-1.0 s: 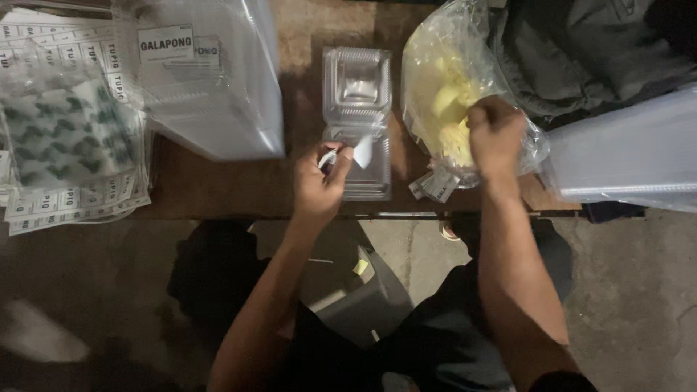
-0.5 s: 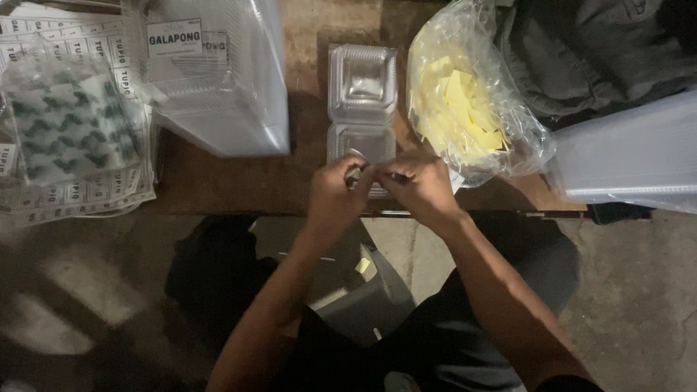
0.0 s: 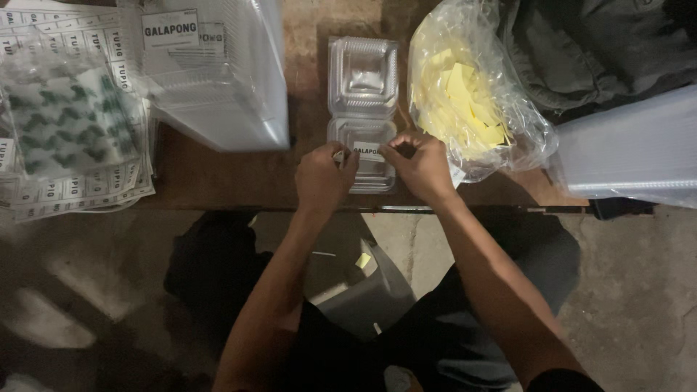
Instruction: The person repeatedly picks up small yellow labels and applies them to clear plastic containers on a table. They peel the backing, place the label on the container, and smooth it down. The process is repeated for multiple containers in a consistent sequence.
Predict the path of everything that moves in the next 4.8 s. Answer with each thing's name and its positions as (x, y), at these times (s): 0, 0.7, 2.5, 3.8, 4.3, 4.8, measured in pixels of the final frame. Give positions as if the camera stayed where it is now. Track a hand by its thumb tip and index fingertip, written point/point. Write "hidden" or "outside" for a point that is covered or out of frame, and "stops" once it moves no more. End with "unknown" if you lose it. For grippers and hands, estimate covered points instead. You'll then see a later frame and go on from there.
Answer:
clear plastic clamshell container: (363, 114) (360, 120) (188, 16) (198, 1) stops
white GALAPONG label: (368, 151) (363, 158) (155, 20) (194, 19) stops
small bunch of white labels: (339, 157) hidden hidden (363, 160) (357, 166) (366, 171)
left hand: (357, 157)/(347, 156) (353, 179)/(340, 145) (343, 164)/(340, 148) (387, 164)/(386, 168) (379, 166)/(377, 168) (383, 168)/(379, 165)
right hand: (383, 150)/(387, 151) (374, 139)/(388, 126) (176, 88)/(179, 2) (396, 156)/(394, 149) (393, 164)/(390, 156) (394, 164)/(392, 155)

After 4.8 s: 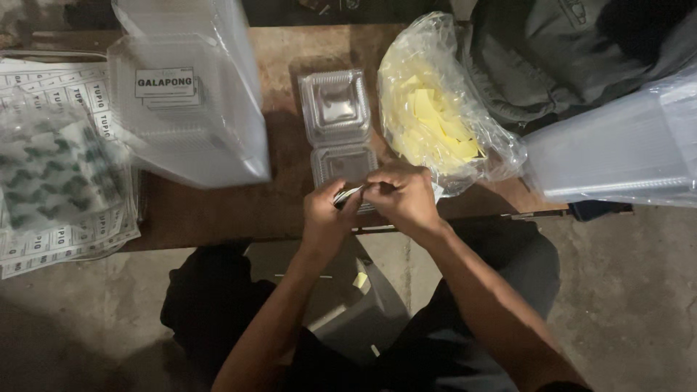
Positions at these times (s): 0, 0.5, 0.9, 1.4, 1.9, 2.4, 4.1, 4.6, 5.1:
clear plastic clamshell container: (339, 143) (339, 143) (339, 143) (339, 143) (339, 143) (339, 143) (251, 81) (166, 65) (166, 65)
white GALAPONG label: (352, 192) (349, 194) (354, 171) (356, 170) (352, 168) (352, 178) (241, 69) (155, 77) (155, 77)
small bunch of white labels: (344, 196) (341, 197) (313, 178) (341, 191) (338, 187) (328, 180) (300, 191) (313, 168) (344, 177)
left hand: (360, 192)/(357, 190) (363, 193)/(357, 188) (347, 179)/(332, 166) (355, 185)/(354, 183) (354, 182)/(350, 178) (343, 180)/(333, 182) (325, 198)/(308, 181) (317, 176)/(330, 166) (357, 184)/(359, 183)
right hand: (369, 188)/(367, 180) (370, 192)/(365, 186) (370, 188)/(366, 184) (379, 183)/(375, 180) (371, 189)/(369, 182) (364, 175)/(370, 179) (241, 134)/(236, 47) (289, 107)/(290, 79) (372, 175)/(369, 165)

